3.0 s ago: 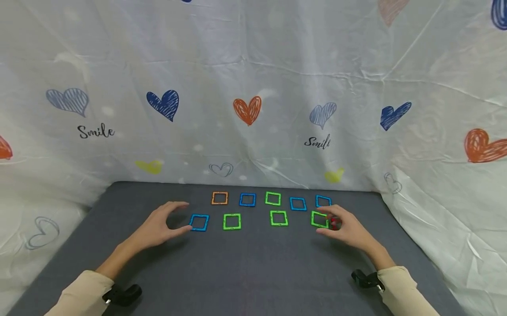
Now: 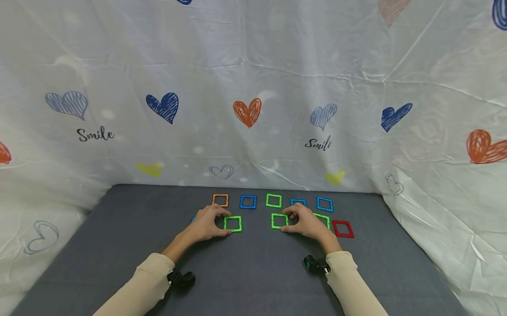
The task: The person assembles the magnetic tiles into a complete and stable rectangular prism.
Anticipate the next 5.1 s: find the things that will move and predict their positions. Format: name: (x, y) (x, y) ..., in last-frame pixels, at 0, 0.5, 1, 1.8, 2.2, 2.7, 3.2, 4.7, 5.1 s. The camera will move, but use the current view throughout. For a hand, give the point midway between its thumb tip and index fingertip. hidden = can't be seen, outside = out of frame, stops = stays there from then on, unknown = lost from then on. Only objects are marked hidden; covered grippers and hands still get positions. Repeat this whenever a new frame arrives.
green square magnetic tile: (233, 224) (233, 221) (237, 221) (243, 223) (245, 223) stops
green square magnetic tile: (280, 221) (280, 222) (277, 223) (271, 225) (267, 225) stops
left hand: (229, 224) (230, 222) (234, 222) (240, 223) (242, 224) (244, 226) (245, 227) (211, 225) (197, 226)
right hand: (279, 222) (280, 224) (277, 225) (270, 227) (267, 227) stops

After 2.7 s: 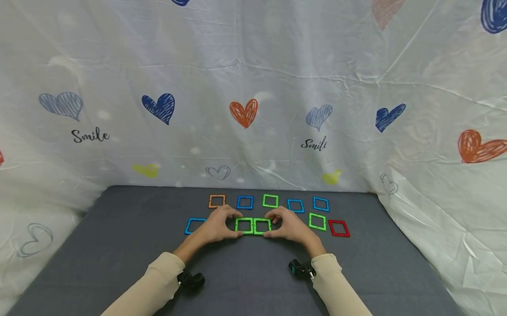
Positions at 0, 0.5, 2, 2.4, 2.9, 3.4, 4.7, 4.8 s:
left hand: (241, 226) (241, 227) (208, 226) (194, 227) (185, 226) (189, 227) stops

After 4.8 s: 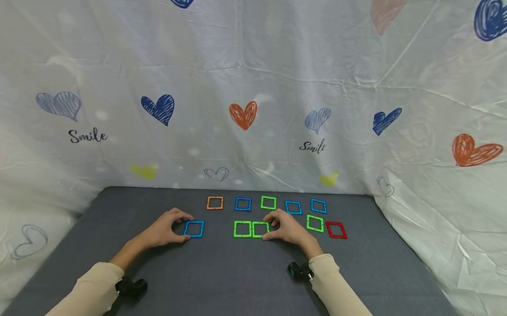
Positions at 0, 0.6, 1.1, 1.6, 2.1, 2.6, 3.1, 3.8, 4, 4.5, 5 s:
blue square magnetic tile: (194, 228) (192, 225) (188, 221) (193, 222) (201, 222) (212, 225) (218, 227) (227, 227) (227, 227) stops
left hand: (190, 229) (188, 226) (184, 223) (188, 221) (196, 221) (208, 223) (215, 225) (224, 224) (226, 224) (231, 219) (230, 219)

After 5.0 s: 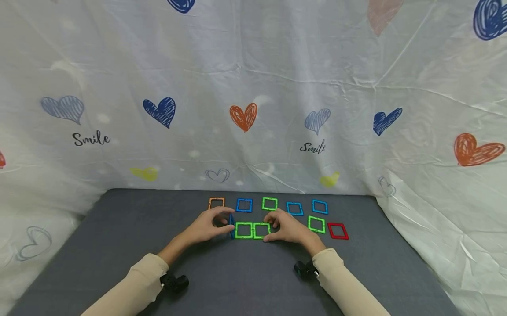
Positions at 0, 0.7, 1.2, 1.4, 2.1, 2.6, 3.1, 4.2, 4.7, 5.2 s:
red and green square magnetic tile: (338, 231) (338, 231) (338, 231) (338, 231) (338, 231) (338, 231) (338, 231) (342, 228) (335, 225) (319, 223)
right hand: (261, 231) (282, 226) (303, 224) (311, 224) (334, 228) (342, 234) (341, 237) (344, 236) (337, 232) (323, 227)

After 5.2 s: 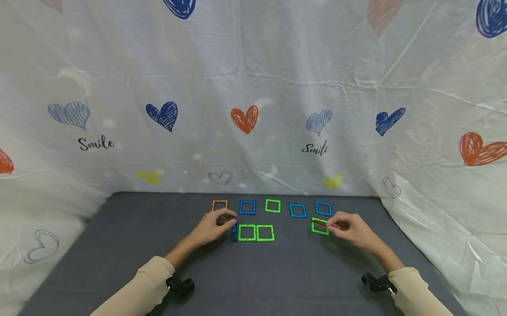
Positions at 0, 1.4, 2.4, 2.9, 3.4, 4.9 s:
red and green square magnetic tile: (322, 225) (294, 229) (265, 235) (253, 238) (247, 238) (246, 237)
right hand: (327, 229) (300, 227) (270, 233) (258, 235) (252, 236) (250, 236)

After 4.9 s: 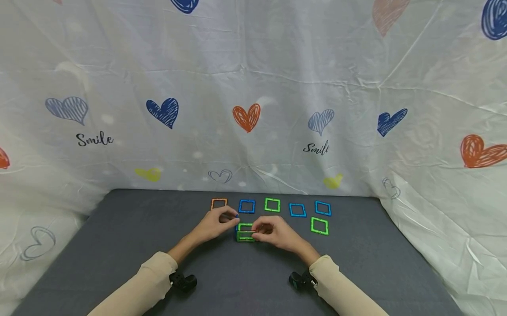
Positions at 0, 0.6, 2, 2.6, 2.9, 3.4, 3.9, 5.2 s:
right hand: (251, 235) (270, 231) (316, 229) (326, 232) (324, 232) (320, 231) (321, 235) (325, 232)

